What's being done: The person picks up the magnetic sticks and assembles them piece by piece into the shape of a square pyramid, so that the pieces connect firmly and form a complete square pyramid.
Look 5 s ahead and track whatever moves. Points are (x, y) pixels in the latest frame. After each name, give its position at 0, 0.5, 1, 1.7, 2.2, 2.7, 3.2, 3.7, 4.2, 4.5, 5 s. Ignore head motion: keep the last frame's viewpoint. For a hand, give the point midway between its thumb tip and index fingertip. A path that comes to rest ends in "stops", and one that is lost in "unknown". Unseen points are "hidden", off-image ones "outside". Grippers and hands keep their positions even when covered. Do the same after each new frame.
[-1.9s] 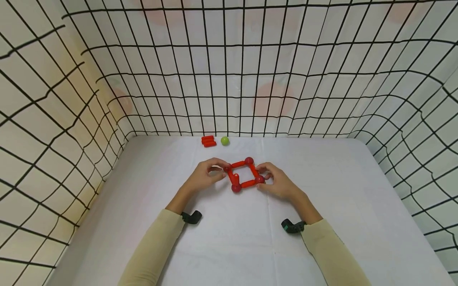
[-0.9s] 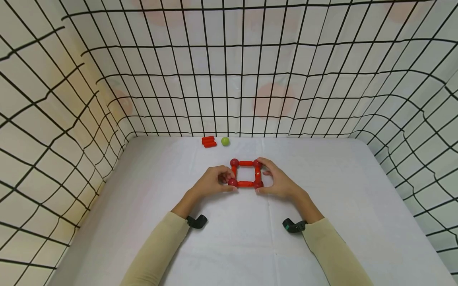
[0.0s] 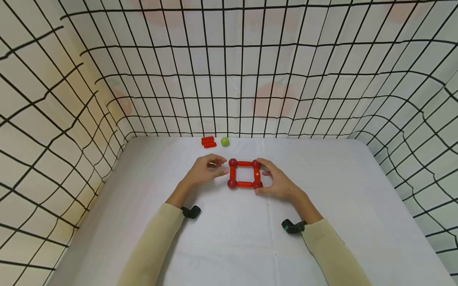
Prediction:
red magnetic stick: (257, 178) (257, 178) (257, 178) (257, 178) (257, 178) (257, 178) (259, 175) (260, 167) (258, 159) stops
red magnetic stick: (210, 145) (210, 145) (209, 150) (215, 154) (231, 170) (234, 177) (234, 177) (245, 182) (257, 178) stops
left hand: (230, 166) (217, 147) (214, 150) (222, 156) (234, 170) (237, 175) (235, 172) (232, 176) (238, 185) (240, 185) (234, 174)

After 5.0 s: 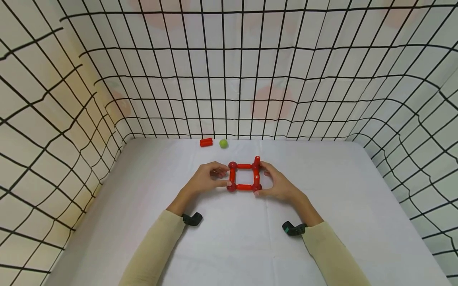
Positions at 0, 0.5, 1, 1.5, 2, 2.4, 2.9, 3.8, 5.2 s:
red magnetic stick: (257, 160) (257, 160) (257, 160) (257, 160) (257, 160) (257, 160) (257, 160) (248, 158) (236, 159)
red magnetic stick: (257, 180) (257, 180) (257, 180) (257, 180) (257, 180) (257, 180) (257, 180) (260, 175) (259, 162)
red magnetic stick: (207, 145) (207, 145) (207, 145) (207, 155) (211, 155) (223, 165) (232, 179) (238, 184) (259, 181)
left hand: (233, 176) (216, 151) (211, 146) (211, 155) (217, 157) (228, 165) (236, 176) (231, 174) (231, 172)

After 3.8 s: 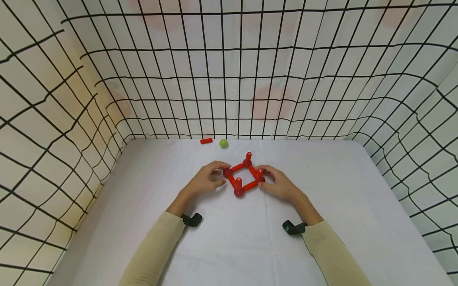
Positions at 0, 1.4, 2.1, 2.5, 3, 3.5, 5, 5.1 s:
red magnetic stick: (248, 157) (236, 159) stops
red magnetic stick: (260, 174) (259, 161) stops
red magnetic stick: (238, 184) (260, 180) stops
red magnetic stick: (206, 141) (206, 141) (206, 141) (207, 141) (208, 148) (209, 151) (235, 179) (236, 179)
left hand: (231, 173) (231, 172) (214, 141) (213, 142) (212, 149) (214, 152) (239, 179) (239, 179)

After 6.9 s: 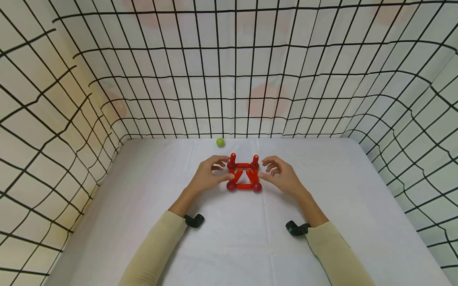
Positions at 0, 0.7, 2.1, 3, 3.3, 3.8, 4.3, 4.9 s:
red magnetic stick: (233, 158) (235, 162) (237, 167) (237, 167) (237, 167) (237, 167) (237, 167) hidden
red magnetic stick: (255, 160) (253, 163) (250, 167) stops
green magnetic ball: (220, 142) (220, 142) (220, 142) (220, 142) (220, 143) (219, 148) (224, 152) (237, 161)
left hand: (235, 167) (240, 170) (242, 169) (227, 143) (228, 142) (225, 147) (230, 152) (242, 162)
right hand: (263, 168) (255, 170) (254, 173) (256, 177) (255, 177) unknown

